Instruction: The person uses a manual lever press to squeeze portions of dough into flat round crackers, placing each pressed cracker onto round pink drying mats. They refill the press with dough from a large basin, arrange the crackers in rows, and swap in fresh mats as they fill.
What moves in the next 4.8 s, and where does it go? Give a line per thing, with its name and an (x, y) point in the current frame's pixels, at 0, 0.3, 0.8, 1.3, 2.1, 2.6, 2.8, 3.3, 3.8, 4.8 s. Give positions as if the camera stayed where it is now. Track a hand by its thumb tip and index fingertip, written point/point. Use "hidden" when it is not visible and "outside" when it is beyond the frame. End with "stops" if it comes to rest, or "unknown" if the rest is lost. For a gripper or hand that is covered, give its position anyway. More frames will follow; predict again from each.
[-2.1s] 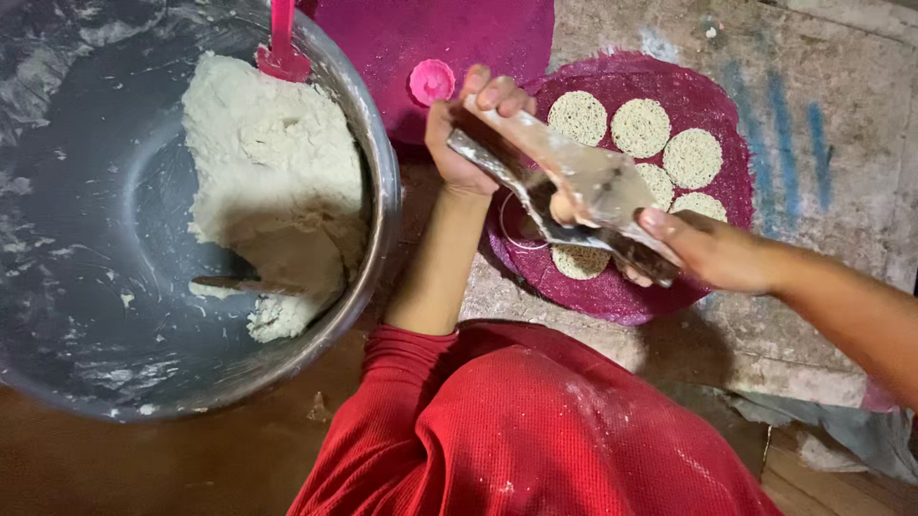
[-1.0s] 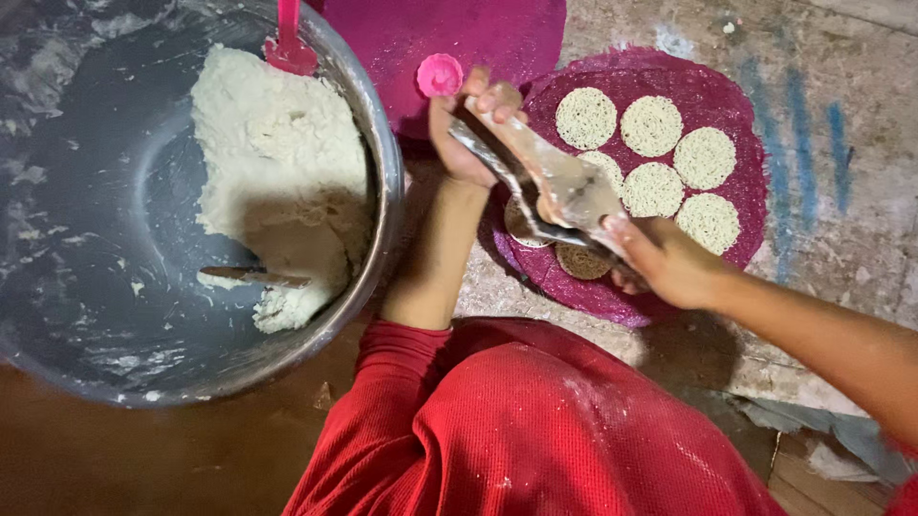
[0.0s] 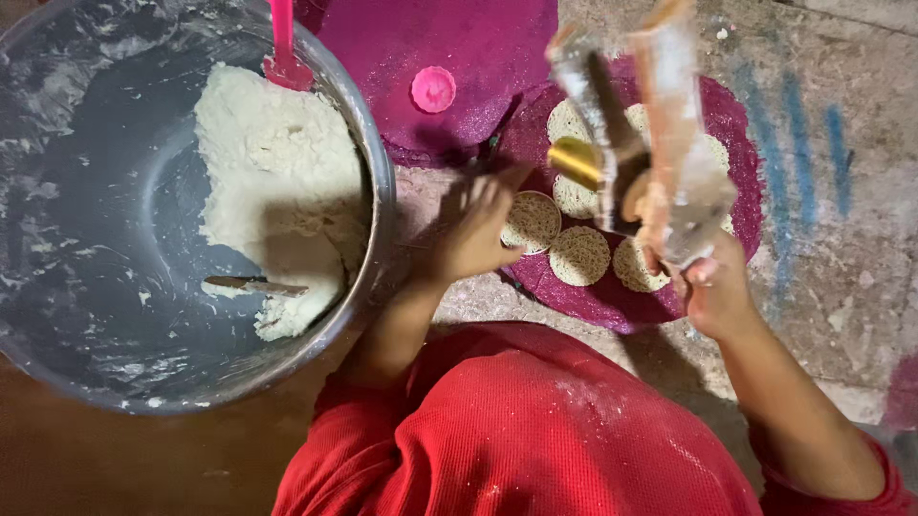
wooden lever press with brass cylinder: (648, 179) (741, 190) (781, 202) (589, 178) (552, 119) (535, 133) (539, 115) (539, 106) (508, 122) (582, 76)
thin white ring mold: (529, 222) (530, 213) (527, 157) (522, 157) (510, 157) stops
left hand: (527, 246)/(522, 163) (523, 248)/(517, 154) (522, 194)/(514, 99) (459, 55)/(544, 44) (432, 44)/(461, 66) (419, 55)/(449, 74) (419, 29)/(453, 52) (434, 60)/(481, 70) (421, 28)/(439, 69) (476, 181)/(485, 155)
right hand: (691, 262)/(669, 260) (766, 290)/(718, 228) (797, 308)/(746, 243) (650, 201)/(630, 249) (603, 132)/(632, 167) (585, 143)/(598, 183) (589, 124)/(596, 142) (589, 126)/(587, 144) (551, 133)/(561, 152) (631, 123)/(609, 153)

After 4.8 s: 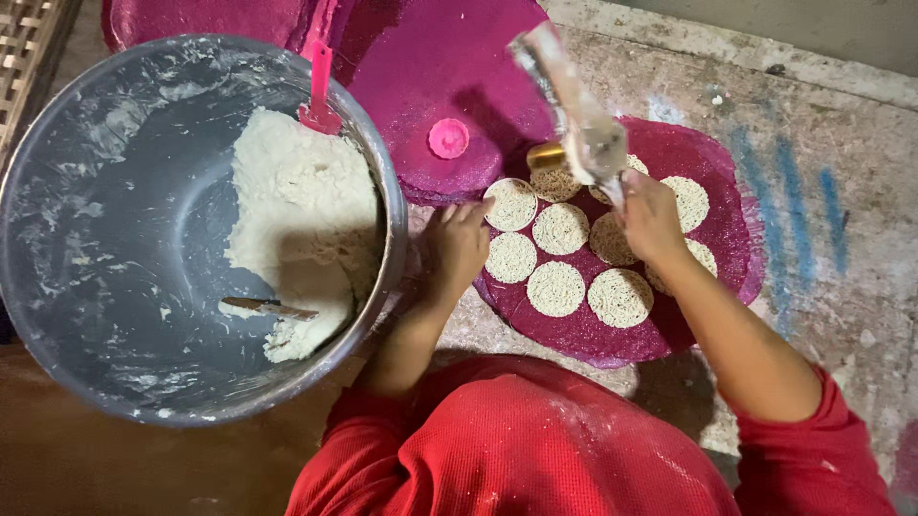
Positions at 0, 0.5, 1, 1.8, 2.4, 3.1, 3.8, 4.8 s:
wooden lever press with brass cylinder: (585, 132) (756, 171) (790, 169) (439, 97) stops
thin white ring mold: (509, 204) (517, 205) (521, 188) (444, 311) stops
dark magenta mat with round crackers: (610, 241) (610, 241) (610, 241) (610, 241) (626, 259) (655, 273) (649, 265) (717, 258)
left hand: (484, 221)/(493, 198) (510, 225)/(499, 165) (517, 223)/(490, 146) (454, 258)/(451, 236) (487, 209)/(489, 197) (522, 244)/(512, 241) (525, 245)/(514, 241) (624, 217)/(621, 207)
right hand: (630, 176)/(610, 202) (782, 245)/(719, 248) (794, 232)/(733, 240) (597, 149)/(640, 104) (738, 276)/(749, 247) (759, 234)/(774, 214) (781, 220)/(799, 209) (870, 230)/(868, 223)

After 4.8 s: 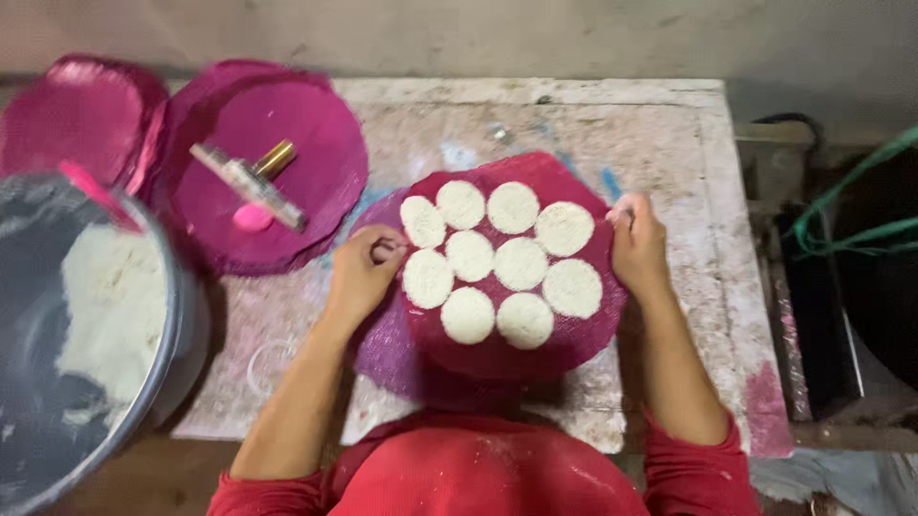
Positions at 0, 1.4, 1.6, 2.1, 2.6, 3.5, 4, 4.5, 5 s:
wooden lever press with brass cylinder: (251, 183) (251, 183) (251, 183) (251, 183) (245, 181) (265, 422) outside (69, 423) outside
dark magenta mat with round crackers: (506, 265) (648, 169) (648, 169) (648, 169) (648, 169) (648, 169) (648, 169) hidden hidden
shiny purple round mat: (394, 322) (462, 274) (466, 277) (475, 269) (435, 263) stops
left hand: (402, 249)/(399, 241) (378, 308)/(370, 282) (378, 306)/(370, 282) (325, 350)/(316, 320) (271, 392)/(272, 388) (294, 439)/(300, 385) outside outside/(5, 468) outside
right hand: (620, 212)/(619, 207) (570, 286)/(587, 259) (561, 283)/(579, 267) (561, 262)/(602, 232) (242, 212)/(233, 167) (319, 494)/(352, 438) outside outside outside

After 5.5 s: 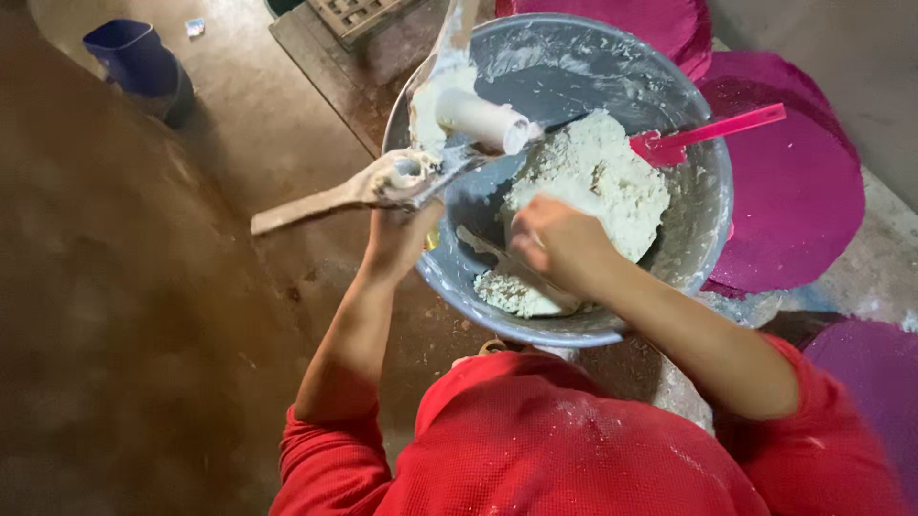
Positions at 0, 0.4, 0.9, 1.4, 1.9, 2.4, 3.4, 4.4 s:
wooden lever press with brass cylinder: (413, 165) (409, 213) (449, 205) (456, 154) (504, 173) (549, 178) (482, 206) (477, 204)
flat wooden dough stick: (495, 251) (573, 222) (615, 147) (549, 205) hidden hidden (539, 230) (623, 185)
left hand: (441, 203)/(444, 184) (413, 262)/(425, 233) (448, 261)/(470, 241) (487, 219)/(497, 197) (521, 234)/(530, 218) (577, 235)/(547, 143) (502, 226)/(503, 185) (507, 256)/(479, 158)
right hand: (521, 249)/(524, 241) (628, 223)/(628, 236) (713, 184)/(682, 143) (605, 228)/(588, 199) (649, 209)/(640, 190) (593, 207)/(592, 186) (617, 259)/(615, 251) (674, 232)/(657, 214)

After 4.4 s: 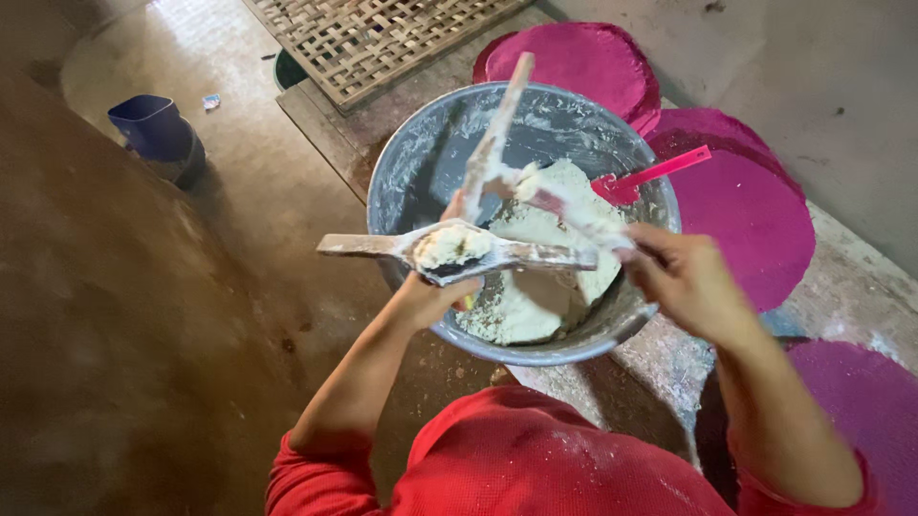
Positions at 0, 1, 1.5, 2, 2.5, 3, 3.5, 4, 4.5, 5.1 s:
wooden lever press with brass cylinder: (456, 241) (452, 219) (463, 229) (443, 235) (453, 236) (427, 223) (417, 202) (439, 193) (450, 227) (636, 322)
flat wooden dough stick: (581, 218) (523, 245) (509, 225) (516, 237) (505, 249) (438, 198) (479, 226) (473, 247) (491, 254) hidden
left hand: (480, 283)/(453, 198) (455, 213)/(445, 175) (471, 226)/(443, 176) (469, 252)/(455, 197) (473, 242)/(458, 209) (465, 229)/(428, 183) (444, 211)/(416, 178) (451, 207)/(434, 174) (467, 246)/(463, 201) (579, 372)/(606, 328)
right hand: (623, 255)/(609, 240) (564, 273)/(551, 261) (520, 233)/(543, 234) (599, 243)/(572, 230) (593, 263)/(574, 249) (508, 246)/(471, 199) (531, 274)/(517, 243) (520, 282)/(505, 248) (535, 279)/(528, 258) (732, 294)/(695, 228)

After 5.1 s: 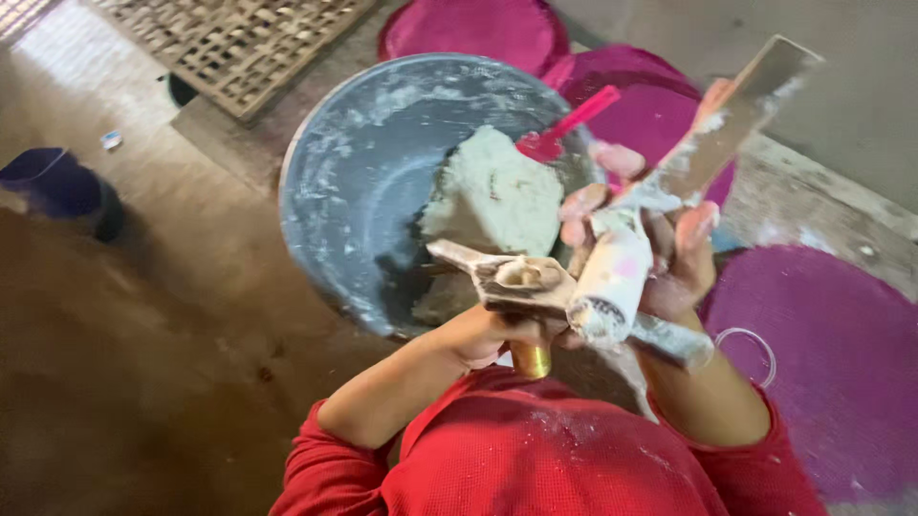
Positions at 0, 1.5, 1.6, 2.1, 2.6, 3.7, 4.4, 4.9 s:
wooden lever press with brass cylinder: (574, 280) (839, 385) (825, 372) (806, 364) (784, 334) (842, 382) outside outside
left hand: (534, 341)/(551, 290) (776, 243)/(800, 259) (758, 242)/(770, 255) (720, 245)/(741, 261) (732, 216)/(742, 232) (745, 285)/(763, 291) (742, 391)/(759, 370) (734, 361)/(734, 359)
right hand: (651, 233)/(607, 173) (909, 448)/(848, 464) (888, 428)/(839, 458) (854, 403)/(841, 460) (823, 384)/(800, 427) (876, 453)/(820, 454) outside outside

